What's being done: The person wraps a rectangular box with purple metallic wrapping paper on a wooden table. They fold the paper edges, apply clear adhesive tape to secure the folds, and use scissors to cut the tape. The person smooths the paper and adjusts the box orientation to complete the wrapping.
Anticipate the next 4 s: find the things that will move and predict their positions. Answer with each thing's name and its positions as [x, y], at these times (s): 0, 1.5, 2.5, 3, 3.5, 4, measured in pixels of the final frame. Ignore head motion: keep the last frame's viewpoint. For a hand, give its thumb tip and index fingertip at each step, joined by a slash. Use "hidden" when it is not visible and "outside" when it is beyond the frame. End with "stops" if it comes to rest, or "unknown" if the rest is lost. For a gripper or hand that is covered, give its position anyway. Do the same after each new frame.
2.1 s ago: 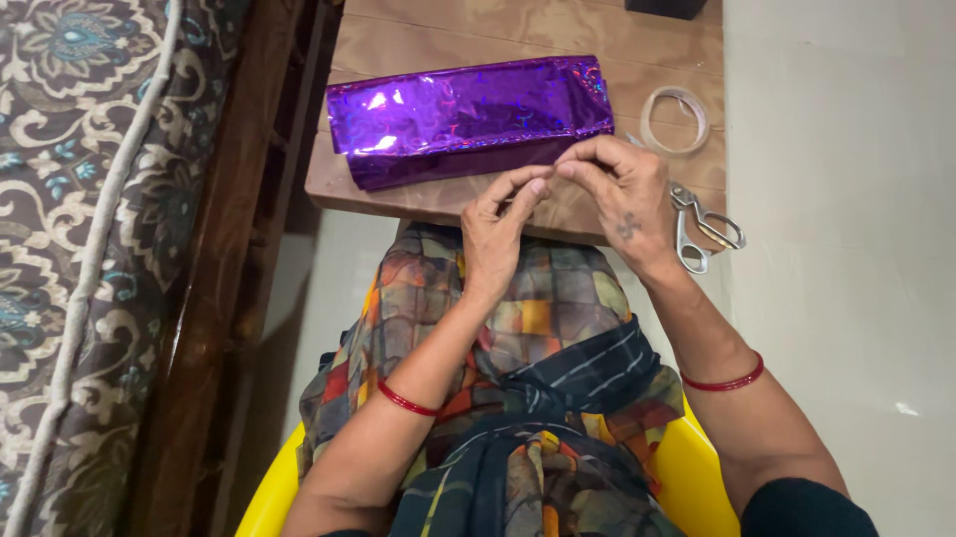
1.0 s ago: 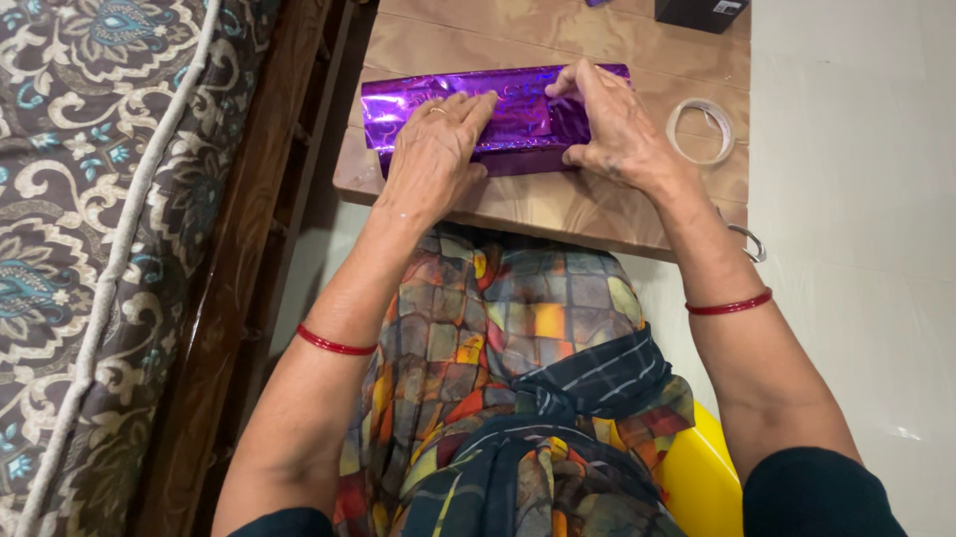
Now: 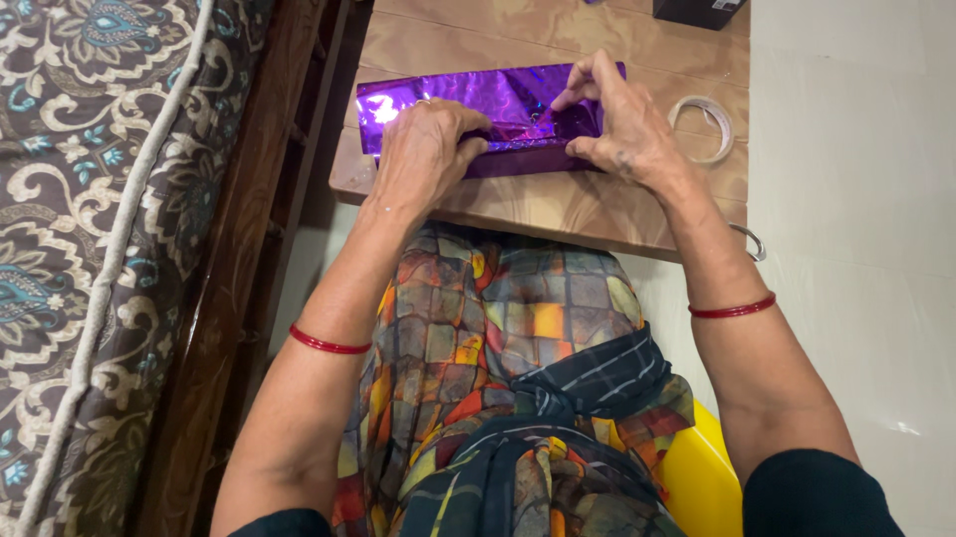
left hand: [483, 143]/[482, 121] [490, 130]/[485, 122] [463, 151]/[477, 137] [465, 157]/[471, 143] stops
right hand: [569, 147]/[581, 84] [566, 125]/[576, 83] [596, 126]/[576, 88] [599, 126]/[582, 86] [587, 97]/[575, 86] [505, 125]/[497, 115]

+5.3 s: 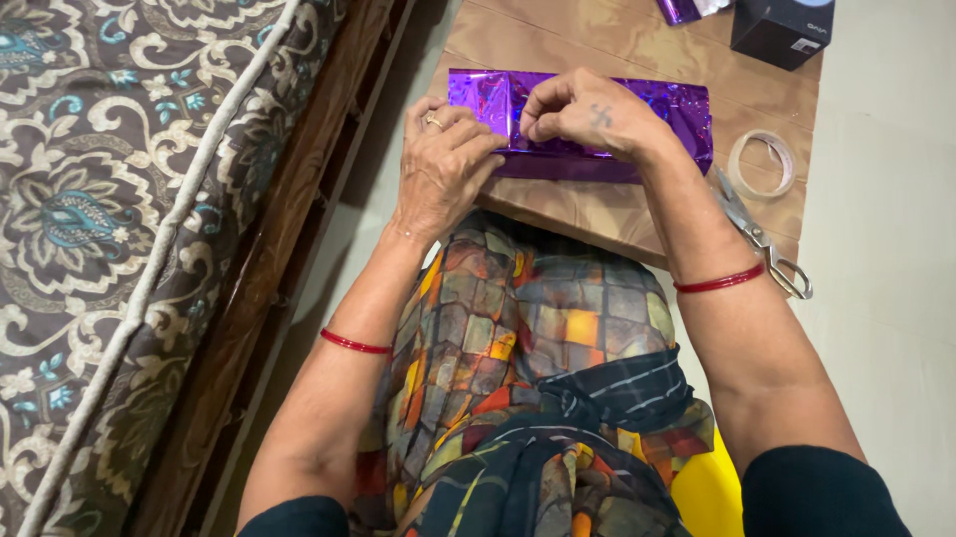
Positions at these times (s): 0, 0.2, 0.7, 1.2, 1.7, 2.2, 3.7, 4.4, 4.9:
left hand: [498, 159]/[500, 142] [466, 127]/[449, 87] [475, 108]/[422, 78] [485, 147]/[480, 82] [509, 155]/[511, 140] [513, 156]/[509, 144] [510, 158]/[513, 150] stops

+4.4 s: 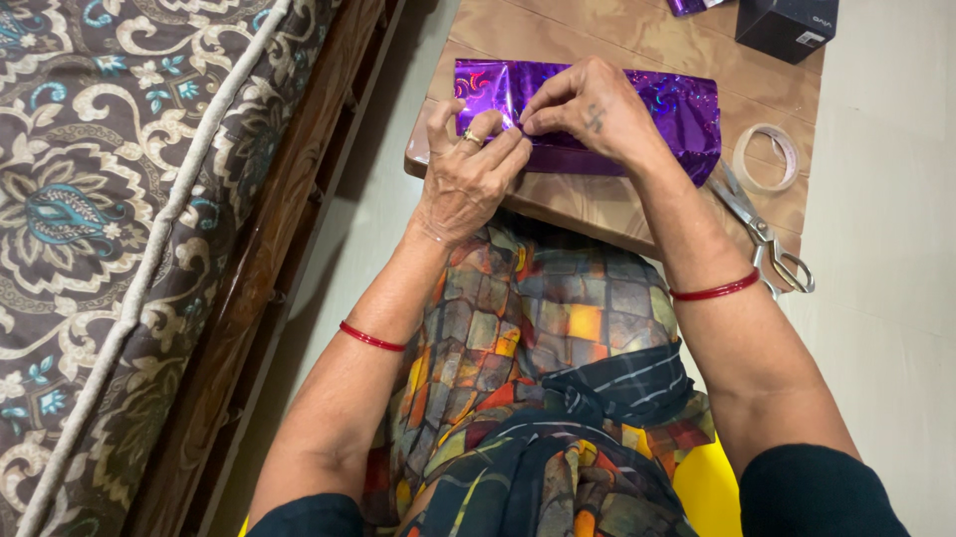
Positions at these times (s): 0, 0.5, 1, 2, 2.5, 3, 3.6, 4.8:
box in purple metallic wrapping paper: [587, 119] [585, 120] [587, 119] [590, 125] [599, 131] [609, 134] [592, 133] [577, 130]
left hand: [518, 154]/[519, 146] [520, 152]/[521, 146] [520, 154]/[521, 147] [515, 156]/[522, 147] [499, 157]/[494, 150] [510, 143]/[525, 129] [609, 157]/[624, 139] [654, 152]/[654, 148]
right hand: [534, 124]/[531, 113] [533, 125]/[528, 112] [531, 132]/[538, 73] [560, 154]/[529, 130] [592, 139]/[566, 104] [714, 151]/[714, 118] [710, 177]/[723, 150] [706, 139]/[724, 104]

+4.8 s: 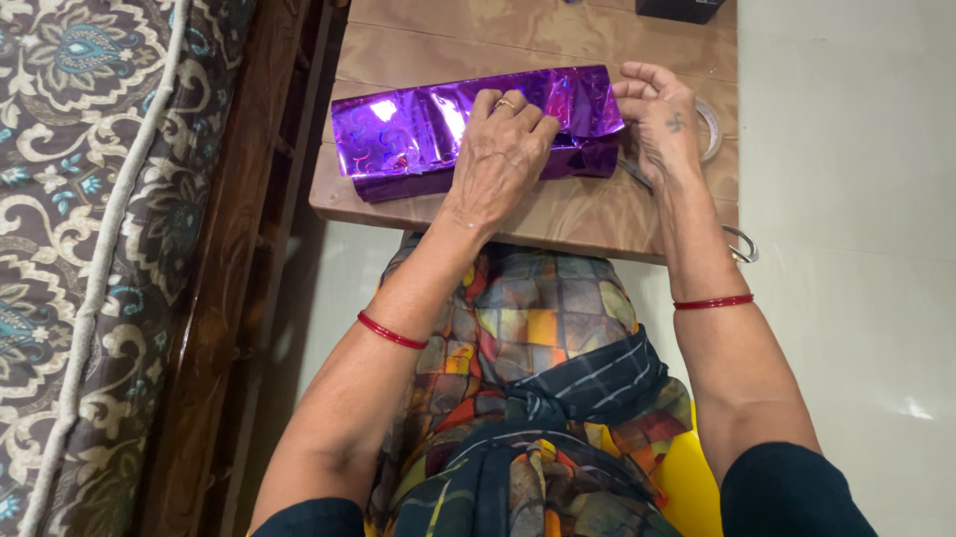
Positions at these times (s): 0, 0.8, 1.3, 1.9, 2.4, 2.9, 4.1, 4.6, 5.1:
box in purple metallic wrapping paper: [478, 130] [471, 129] [468, 129] [467, 129] [473, 134] [475, 135] [483, 144] stops
roll of clear tape: [696, 130] [696, 130] [696, 130] [696, 130] [696, 130] [696, 130] [700, 111] [706, 108] [683, 104]
steel scissors: [724, 236] [724, 236] [724, 236] [724, 236] [724, 236] [724, 236] [724, 236] [724, 236] [675, 209]
left hand: [544, 135]/[544, 130] [549, 162]/[560, 132] [544, 170]/[567, 132] [549, 171]/[567, 134] [502, 177]/[508, 151] [533, 179]/[547, 147] [534, 177]/[544, 150] [578, 202]/[587, 183] [679, 280]/[697, 230]
right hand: [614, 103]/[625, 64] [616, 99]/[622, 63] [615, 100]/[625, 63] [597, 145]/[564, 90] [596, 156]/[565, 105] [604, 153]/[585, 91] [734, 115]/[746, 107] [748, 104]/[752, 92] [724, 84]/[727, 74]

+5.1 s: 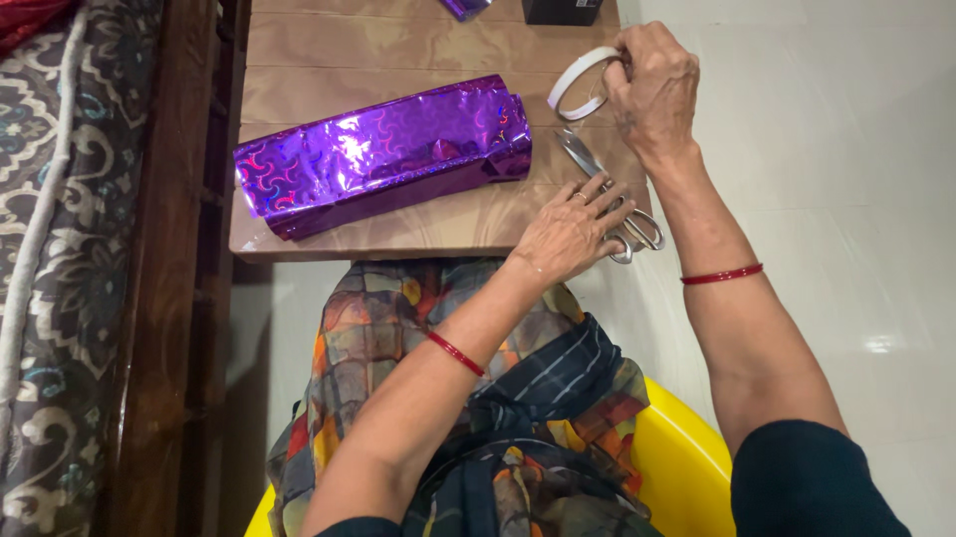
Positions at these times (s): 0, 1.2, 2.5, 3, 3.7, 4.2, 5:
roll of clear tape: [587, 84] [739, 33] [622, 97] [602, 106] stops
steel scissors: [603, 185] [620, 194] [620, 194] [618, 183] [629, 222] [626, 207] [631, 189]
left hand: [623, 253]/[631, 202] [574, 112]/[581, 67] [566, 102]/[553, 96] [565, 111]/[557, 97] [553, 116]/[552, 108] [555, 137]/[549, 111] [555, 139]/[547, 106]
right hand: [623, 59]/[623, 50] [765, 4]/[745, 11] [640, 115]/[643, 120] [621, 233]/[644, 213] [636, 265]/[630, 223] [668, 211]/[645, 228] [646, 211]/[630, 193]

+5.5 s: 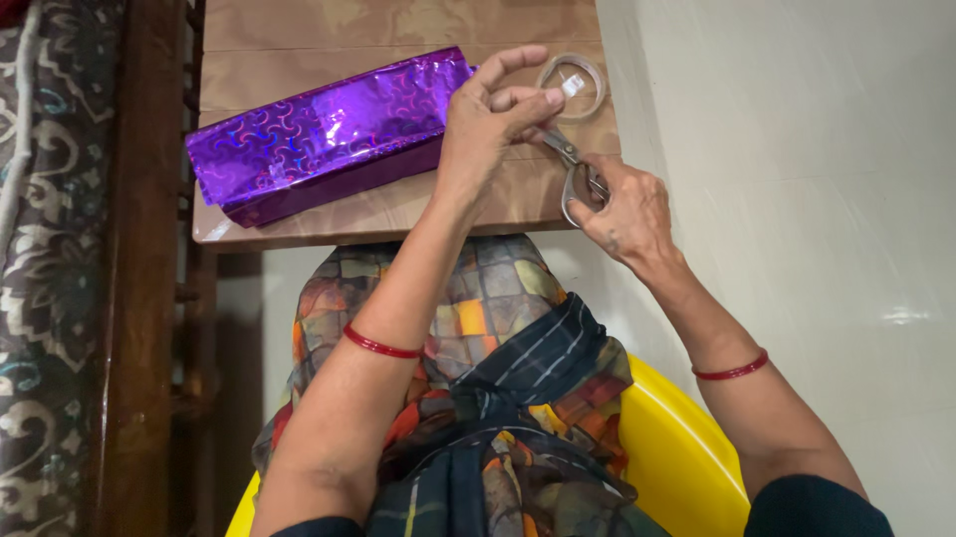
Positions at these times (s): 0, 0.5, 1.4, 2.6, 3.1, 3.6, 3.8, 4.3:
box in purple metallic wrapping paper: [332, 136] [332, 136] [332, 136] [353, 137] stops
steel scissors: [569, 157] [484, 174] stops
small piece of clear tape: [572, 85] [548, 141] [537, 106] hidden hidden hidden hidden hidden
left hand: [555, 99]/[541, 57] [529, 138]/[528, 102] [431, 148]/[427, 108] [444, 141]/[439, 101] [453, 137]/[448, 110] [460, 125]/[450, 106] [458, 119]/[450, 108] [464, 113]/[454, 110]
right hand: [573, 203]/[584, 161] [550, 154]/[553, 105] [560, 111]/[558, 106] [493, 132]/[519, 65] [485, 118]/[500, 67] [481, 119]/[497, 65] [480, 115]/[493, 65] [482, 106]/[493, 66]

